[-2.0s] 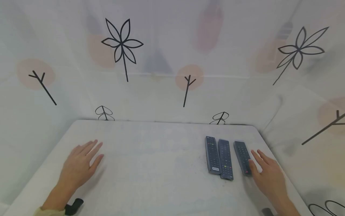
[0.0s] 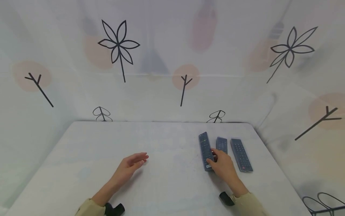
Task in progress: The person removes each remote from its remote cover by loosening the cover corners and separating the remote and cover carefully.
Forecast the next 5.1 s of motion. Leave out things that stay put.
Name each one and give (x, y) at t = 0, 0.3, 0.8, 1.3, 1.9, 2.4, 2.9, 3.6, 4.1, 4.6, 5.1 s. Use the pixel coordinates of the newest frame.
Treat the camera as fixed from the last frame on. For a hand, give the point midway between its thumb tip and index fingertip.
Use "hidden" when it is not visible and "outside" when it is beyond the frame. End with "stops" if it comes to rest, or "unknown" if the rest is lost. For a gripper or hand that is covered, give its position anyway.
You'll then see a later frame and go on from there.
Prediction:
black remote control: (206, 151) (201, 154) (186, 163) (178, 173) (175, 173) (177, 171) (176, 170) (175, 164) (177, 166) (179, 167) (176, 165)
translucent bluish remote cover: (206, 151) (201, 154) (186, 163) (178, 173) (175, 173) (177, 171) (176, 170) (174, 164) (176, 167) (177, 168) (174, 166)
left hand: (150, 159) (157, 161) (165, 161) (169, 160) (169, 167) (170, 168) (168, 167) (166, 169) (170, 177) (176, 181) (178, 176)
right hand: (215, 156) (212, 159) (198, 167) (192, 174) (193, 171) (194, 166) (195, 165) (196, 165) (196, 159) (189, 157) (184, 156)

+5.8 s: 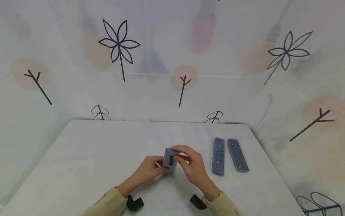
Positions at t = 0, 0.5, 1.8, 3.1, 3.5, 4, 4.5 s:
left hand: (174, 169) (177, 154) (176, 152) stops
right hand: (178, 154) (178, 153) (178, 150) (178, 146) (179, 147) (181, 146) (182, 146)

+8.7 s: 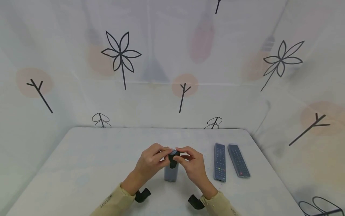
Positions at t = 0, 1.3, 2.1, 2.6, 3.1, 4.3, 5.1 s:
left hand: (173, 153) (173, 151) (173, 152) (171, 151) (171, 155) (170, 159) (170, 160)
right hand: (179, 154) (180, 154) (181, 154) (180, 154) (182, 154) (184, 157) (185, 159)

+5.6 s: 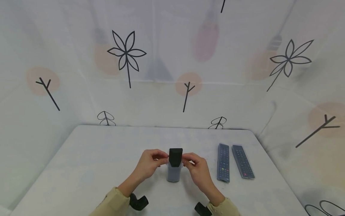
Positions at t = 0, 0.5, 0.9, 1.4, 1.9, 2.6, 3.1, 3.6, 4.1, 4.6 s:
black remote control: (175, 164) (175, 164) (175, 164) (175, 165) (175, 165) (175, 165) (175, 167) (175, 166) (177, 173) (177, 169)
translucent bluish remote cover: (174, 172) (174, 173) (174, 173) (174, 174) (174, 175) (174, 176) (174, 178) stops
left hand: (174, 159) (173, 161) (173, 163) (172, 165) (173, 167) (173, 169) (172, 172) (172, 173) stops
right hand: (186, 160) (187, 161) (187, 163) (186, 165) (186, 167) (186, 169) (186, 172) (186, 173) stops

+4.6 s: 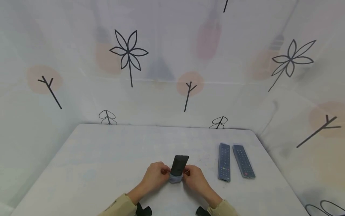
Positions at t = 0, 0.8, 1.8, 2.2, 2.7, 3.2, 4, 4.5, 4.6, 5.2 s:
black remote control: (178, 168) (178, 166) (180, 165) (179, 164) (178, 159) (180, 155) stops
translucent bluish remote cover: (176, 178) (176, 178) (174, 179) (167, 174) (163, 164) (163, 157) (161, 154) (160, 153) stops
left hand: (174, 174) (173, 175) (172, 169) (176, 166) (167, 157) (163, 152) (159, 149) (157, 150) stops
right hand: (186, 174) (192, 154) (191, 154) (192, 154) (195, 149) (199, 149) (203, 150) stops

